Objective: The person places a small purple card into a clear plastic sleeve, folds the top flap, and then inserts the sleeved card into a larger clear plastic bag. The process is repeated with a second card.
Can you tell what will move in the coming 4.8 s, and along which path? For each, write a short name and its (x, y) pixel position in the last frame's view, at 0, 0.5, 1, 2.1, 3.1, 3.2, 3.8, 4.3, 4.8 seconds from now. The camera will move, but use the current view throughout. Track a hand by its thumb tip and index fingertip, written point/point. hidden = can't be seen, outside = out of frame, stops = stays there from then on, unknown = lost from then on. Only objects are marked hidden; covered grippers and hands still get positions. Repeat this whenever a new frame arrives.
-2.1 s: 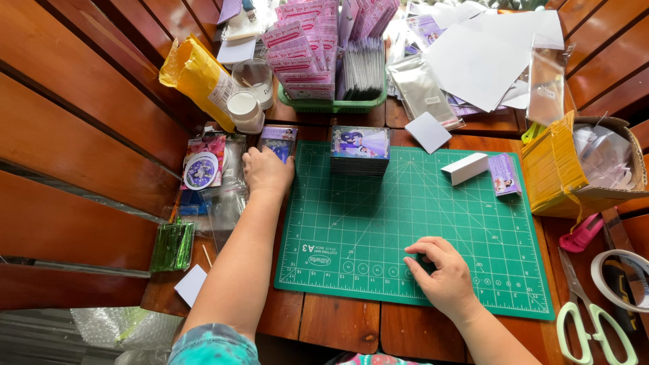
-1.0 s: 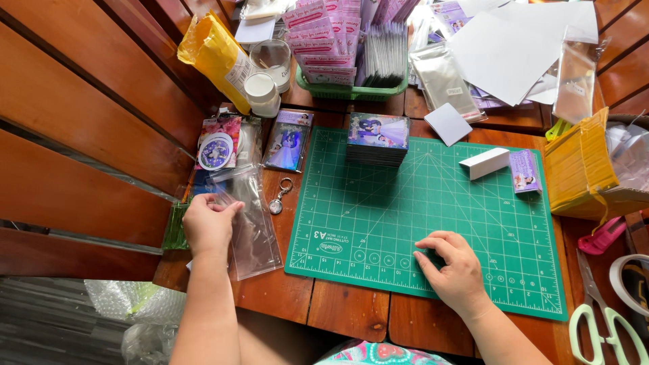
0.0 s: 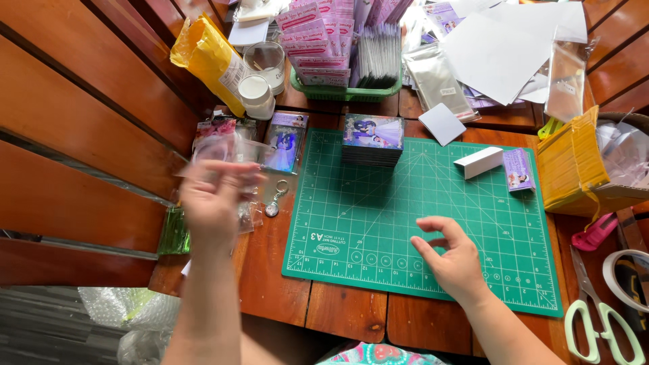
clear plastic sleeve: (228, 160) (389, 210) (407, 216) (374, 213) stops
left hand: (239, 167)/(244, 167) (362, 203)/(347, 184) (368, 208)/(364, 198) (468, 281)/(496, 269) (430, 237)/(435, 214) (431, 238)/(436, 214) (430, 241)/(435, 214) (430, 242)/(433, 208) (432, 243)/(435, 206)
right hand: (415, 240)/(418, 224) (420, 245)/(429, 204) (458, 224)/(472, 194) (425, 220)/(435, 193) (464, 216)/(468, 207) (463, 216)/(468, 208) (463, 215)/(467, 207) (520, 166)/(509, 144) (529, 180)/(524, 165)

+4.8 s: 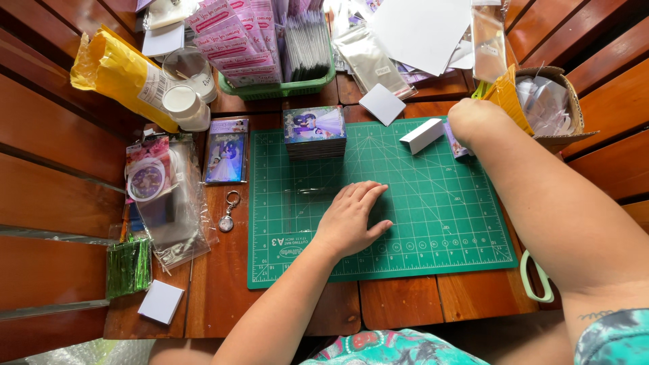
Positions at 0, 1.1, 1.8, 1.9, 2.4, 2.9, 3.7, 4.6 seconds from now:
small purple folded header card: (456, 139) (370, 205) (376, 208) stops
left hand: (389, 224)/(386, 187) (357, 188)/(356, 187) (359, 190)/(363, 189) stops
right hand: (469, 144)/(463, 130) (361, 187)/(359, 180) (361, 195)/(358, 189) stops

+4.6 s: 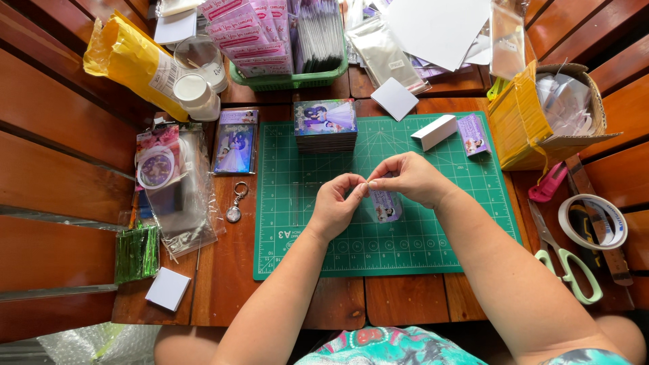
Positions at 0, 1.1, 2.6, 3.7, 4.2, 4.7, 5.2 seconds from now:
small purple folded header card: (385, 203) (376, 192) (360, 191) (431, 184) (403, 195) (399, 198) (397, 198)
left hand: (365, 184)/(370, 184) (357, 180)/(361, 178) (360, 180)/(356, 174) (378, 204)/(382, 195) (370, 197)/(376, 184) stops
right hand: (366, 188)/(366, 182) (368, 177)/(371, 178) (368, 194)/(373, 187) (422, 185)/(418, 170) (403, 195)/(397, 180) (399, 199)/(392, 185) (398, 199)/(391, 186)

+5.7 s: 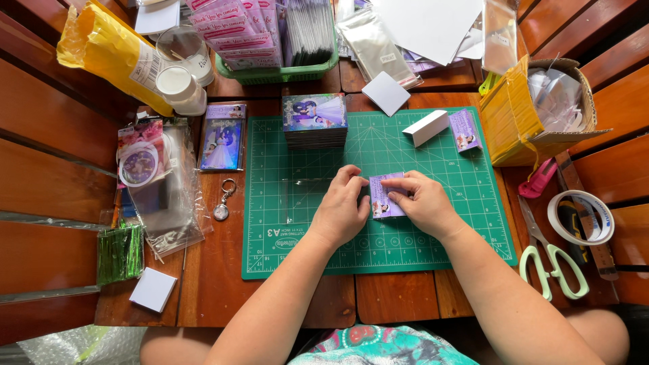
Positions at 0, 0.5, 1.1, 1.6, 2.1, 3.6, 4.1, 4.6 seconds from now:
clear plastic sleeve: (324, 201) (324, 201) (324, 201) (340, 190) stops
small purple folded header card: (389, 196) (389, 195) (390, 194) (393, 179) (372, 185) stops
left hand: (367, 198)/(367, 184) (373, 205)/(372, 183) (374, 216)/(371, 180) (364, 214)/(356, 184) (353, 188)/(356, 185) (373, 200)/(362, 185) (362, 187)/(364, 173) (376, 230)/(383, 208)
right hand: (389, 194)/(382, 181) (389, 194)/(382, 182) (399, 193)/(388, 186) (403, 185)/(402, 177) (387, 181)/(385, 165) (434, 131)/(435, 120) (413, 167)/(412, 157) (393, 178)/(385, 172)

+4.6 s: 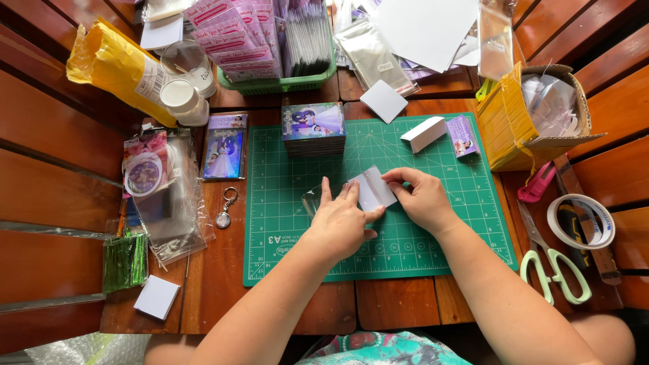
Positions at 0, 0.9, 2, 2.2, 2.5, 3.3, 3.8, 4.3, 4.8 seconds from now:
clear plastic sleeve: (338, 199) (331, 198) (331, 200) (331, 199) (330, 200) (329, 199) (328, 199) stops
left hand: (375, 235)/(382, 213) (356, 207)/(352, 203) (366, 211)/(355, 187) (369, 213)/(354, 185) (368, 213)/(352, 181) (368, 195)/(349, 186) (366, 175)/(349, 178) (365, 173)/(348, 178) (362, 171)/(347, 177)
right hand: (391, 184)/(383, 178) (370, 198)/(362, 190) (367, 201)/(362, 194) (366, 189)/(373, 177) (359, 179)/(374, 177) (368, 212)/(390, 192) (366, 214)/(391, 198) (362, 201)/(390, 190) (367, 212)/(373, 177)

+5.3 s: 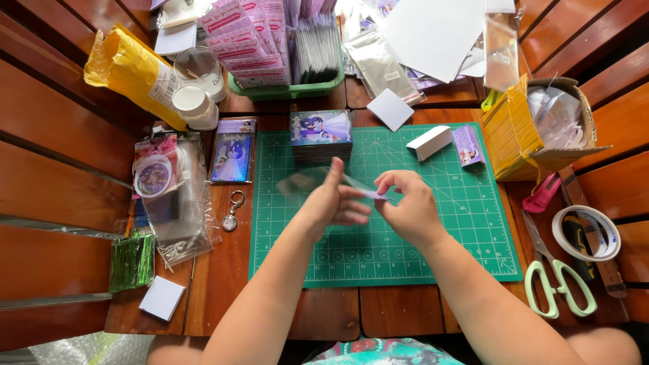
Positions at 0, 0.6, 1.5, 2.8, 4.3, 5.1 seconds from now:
clear plastic sleeve: (327, 185) (368, 201) (363, 212) (364, 211) (374, 176) (373, 176)
small purple folded header card: (377, 196) (370, 246) (364, 251) (360, 252) (364, 227) (364, 226)
glossy purple photo card: (321, 128) (321, 128) (322, 124) (391, 150) (377, 175) (375, 178)
left hand: (331, 157)/(367, 197) (369, 171)/(370, 169) (368, 172)/(368, 170) (371, 173)/(370, 175) (377, 188)/(375, 178) (376, 185)/(374, 175)
right hand: (372, 199)/(380, 198) (367, 174)/(367, 166) (346, 104)/(344, 104) (407, 141)/(411, 120) (384, 156)/(387, 142) (386, 153)/(390, 144)

